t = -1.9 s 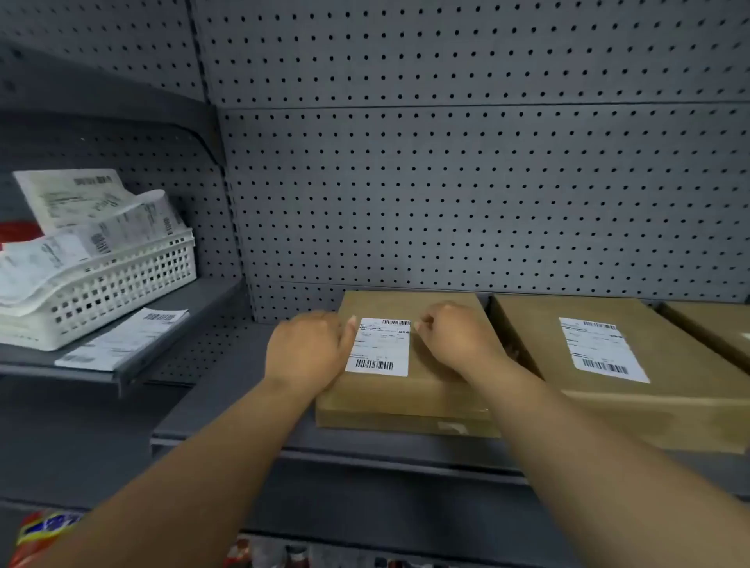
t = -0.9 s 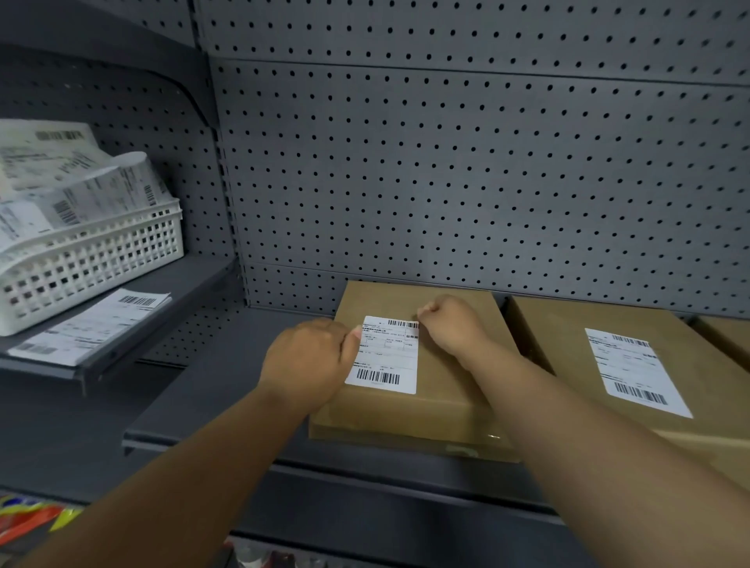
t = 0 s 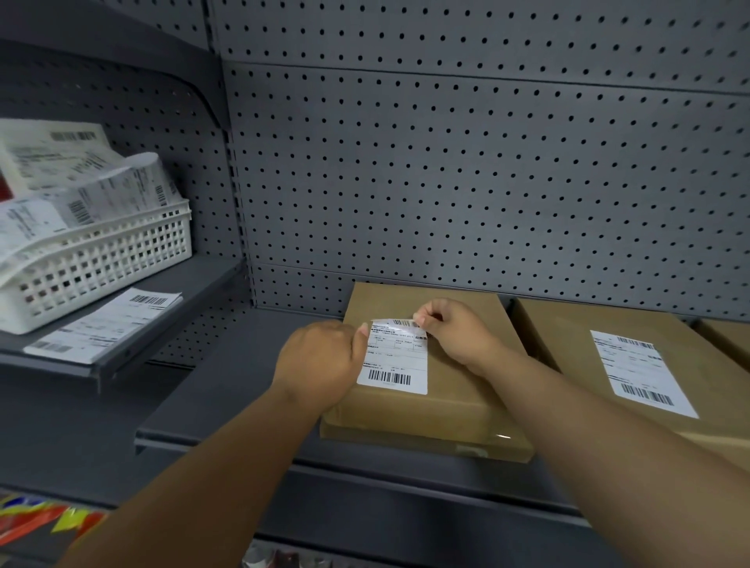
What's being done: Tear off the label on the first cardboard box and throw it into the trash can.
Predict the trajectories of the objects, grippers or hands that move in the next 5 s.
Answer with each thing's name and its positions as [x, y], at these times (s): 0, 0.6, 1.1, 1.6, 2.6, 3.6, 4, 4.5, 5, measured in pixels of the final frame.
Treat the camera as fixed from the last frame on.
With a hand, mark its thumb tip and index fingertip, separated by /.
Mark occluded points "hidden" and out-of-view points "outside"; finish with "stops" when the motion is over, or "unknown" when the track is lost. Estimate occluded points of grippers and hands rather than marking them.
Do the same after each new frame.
white barcode shipping label: [395, 356] [395, 355] [402, 352] [433, 292] [398, 276] [336, 322] [341, 333] stops
left hand: [362, 321]/[349, 350] [360, 322]/[346, 354] [362, 324]/[349, 351] [353, 311]/[349, 341] [416, 281]/[393, 240] [337, 309]/[329, 317] [350, 326]/[353, 327] stops
right hand: [414, 312]/[415, 323] [387, 316]/[387, 306] [422, 305]/[413, 307] [443, 220]/[449, 234] [424, 229]/[386, 259] [414, 319]/[421, 328] [421, 314]/[425, 324] [374, 315]/[381, 323] [398, 298]/[402, 308]

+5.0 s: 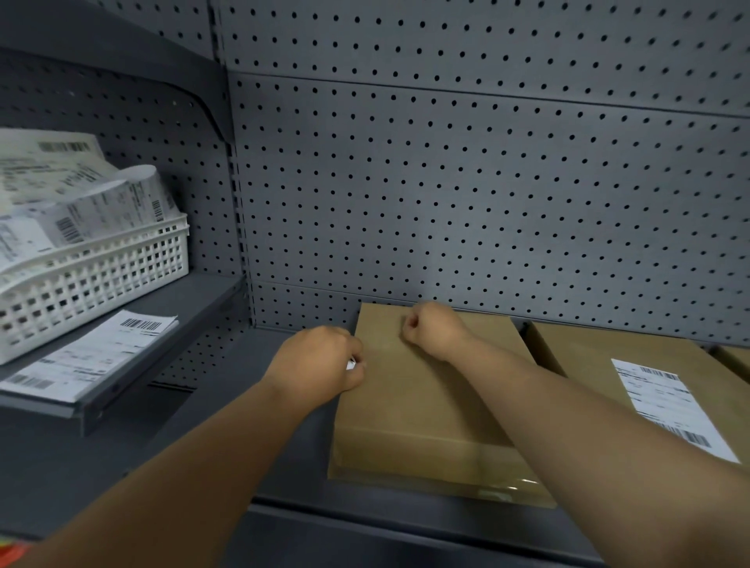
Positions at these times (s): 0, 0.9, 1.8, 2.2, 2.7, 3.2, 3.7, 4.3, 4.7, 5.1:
white barcode shipping label: [350, 364] hidden hidden hidden hidden [385, 325] [569, 347] outside outside outside
left hand: [363, 358]/[362, 358] [359, 351]/[352, 349] [356, 351]/[352, 348] [355, 351]/[353, 349] [354, 349]/[350, 350] [387, 316]/[381, 309] [584, 335]/[557, 312] outside outside outside
right hand: [409, 322]/[413, 334] [408, 365]/[408, 371] [416, 399]/[413, 402] [405, 383]/[405, 389] [404, 368]/[404, 375] [491, 328]/[487, 328] [642, 347]/[636, 343] outside outside outside

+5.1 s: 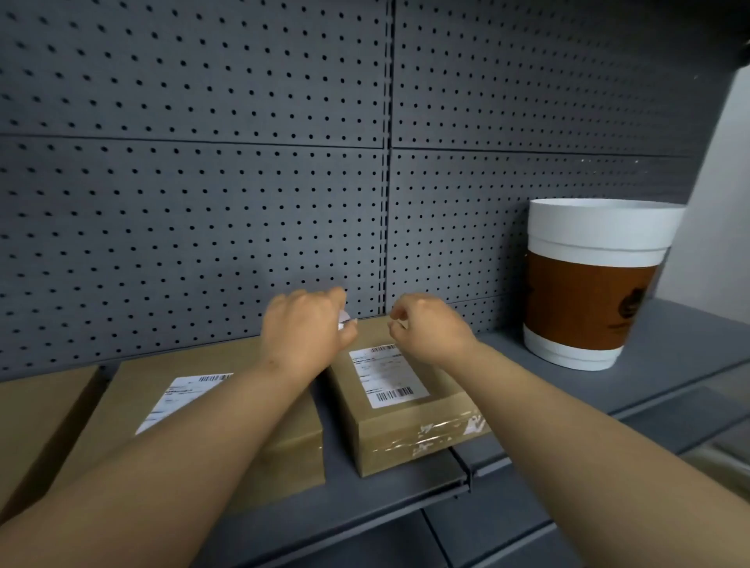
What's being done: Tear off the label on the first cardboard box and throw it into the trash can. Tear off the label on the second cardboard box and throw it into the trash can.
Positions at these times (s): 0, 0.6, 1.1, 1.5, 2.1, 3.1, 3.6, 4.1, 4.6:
white barcode shipping label: [343, 317] [471, 272] [551, 213] [609, 171] [591, 206] hidden hidden hidden hidden
left hand: [350, 309]/[331, 305] [489, 280]/[464, 268] [596, 166]/[568, 187] [595, 170]/[616, 178] [613, 204]/[599, 187] [616, 196]/[582, 216] [596, 197]/[591, 199] [570, 179]/[555, 199] [452, 216]/[431, 233]
right hand: [391, 316]/[392, 310] [512, 262]/[507, 259] [628, 178]/[615, 179] [650, 168]/[625, 176] [642, 173]/[619, 183] [646, 176]/[625, 186] [650, 174]/[627, 185] [626, 172]/[608, 180] [504, 212]/[493, 216]

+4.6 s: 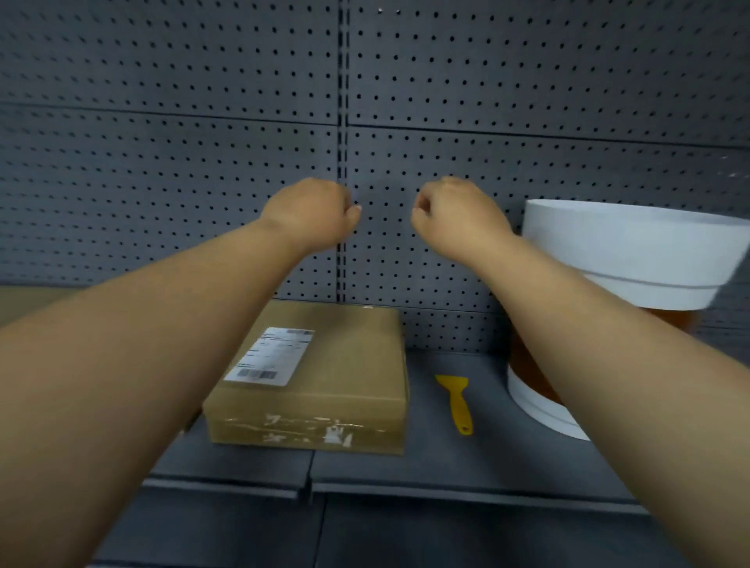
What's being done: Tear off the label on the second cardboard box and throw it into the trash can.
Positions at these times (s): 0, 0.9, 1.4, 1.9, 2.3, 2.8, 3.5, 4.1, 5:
left hand: [355, 199]/[335, 217] [115, 267]/[99, 284] [105, 277]/[98, 289] [82, 281]/[76, 294] [75, 305]/[86, 315] [78, 319]/[83, 327] [80, 321]/[86, 326] [81, 321]/[91, 325] [81, 321]/[83, 326]
right hand: [416, 201]/[418, 207] [185, 282]/[196, 285] [178, 297]/[189, 297] [165, 302]/[177, 305] [169, 310]/[170, 327] [177, 314]/[185, 323] [172, 318]/[192, 326] [177, 315]/[171, 327] [144, 314]/[143, 313]

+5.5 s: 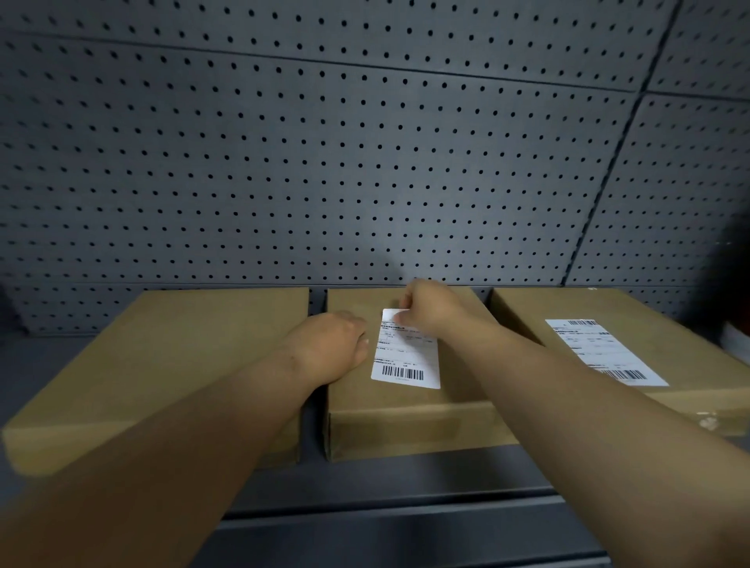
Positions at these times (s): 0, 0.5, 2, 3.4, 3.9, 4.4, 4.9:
white barcode shipping label: [405, 350] [404, 354] [406, 277] [346, 273] [333, 278] [337, 288] [330, 286]
left hand: [365, 329]/[355, 332] [364, 332]/[355, 333] [353, 262]/[369, 283] [327, 263]/[332, 253] [337, 277]/[324, 270] [344, 283]/[327, 279] [336, 281]/[323, 268]
right hand: [397, 315]/[405, 313] [382, 310]/[392, 318] [402, 209]/[400, 230] [380, 329]/[386, 333] [374, 333]/[376, 337] [361, 334]/[364, 336] [352, 327]/[353, 330]

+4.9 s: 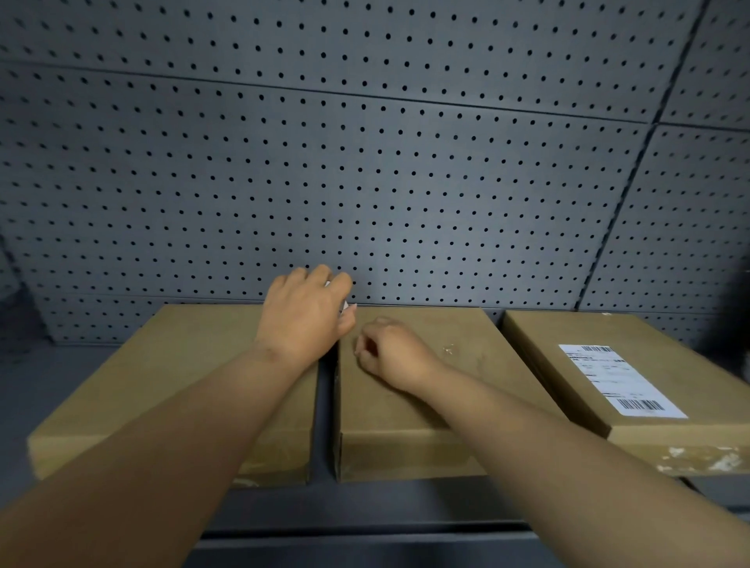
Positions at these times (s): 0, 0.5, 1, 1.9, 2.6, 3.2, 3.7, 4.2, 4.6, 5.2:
white barcode shipping label: [345, 306] [347, 306] [354, 314] [357, 323] [349, 326] [335, 321] [342, 323] [379, 313] [487, 290] [647, 321]
left hand: [351, 301]/[338, 288] [352, 301]/[339, 288] [359, 309]/[347, 295] [361, 319]/[347, 306] [352, 323]/[341, 313] [337, 319]/[328, 306] [347, 321]/[336, 311] [381, 310]/[367, 308] [492, 286]/[476, 280] [653, 301]/[636, 271]
right hand: [364, 346]/[365, 349] [373, 360]/[372, 362] [383, 388]/[382, 388] [403, 404]/[399, 404] [445, 345]/[447, 355] [357, 355]/[364, 358] [372, 394]/[378, 398] [516, 343]/[515, 358] [574, 317]/[569, 325] [694, 314]/[687, 321]

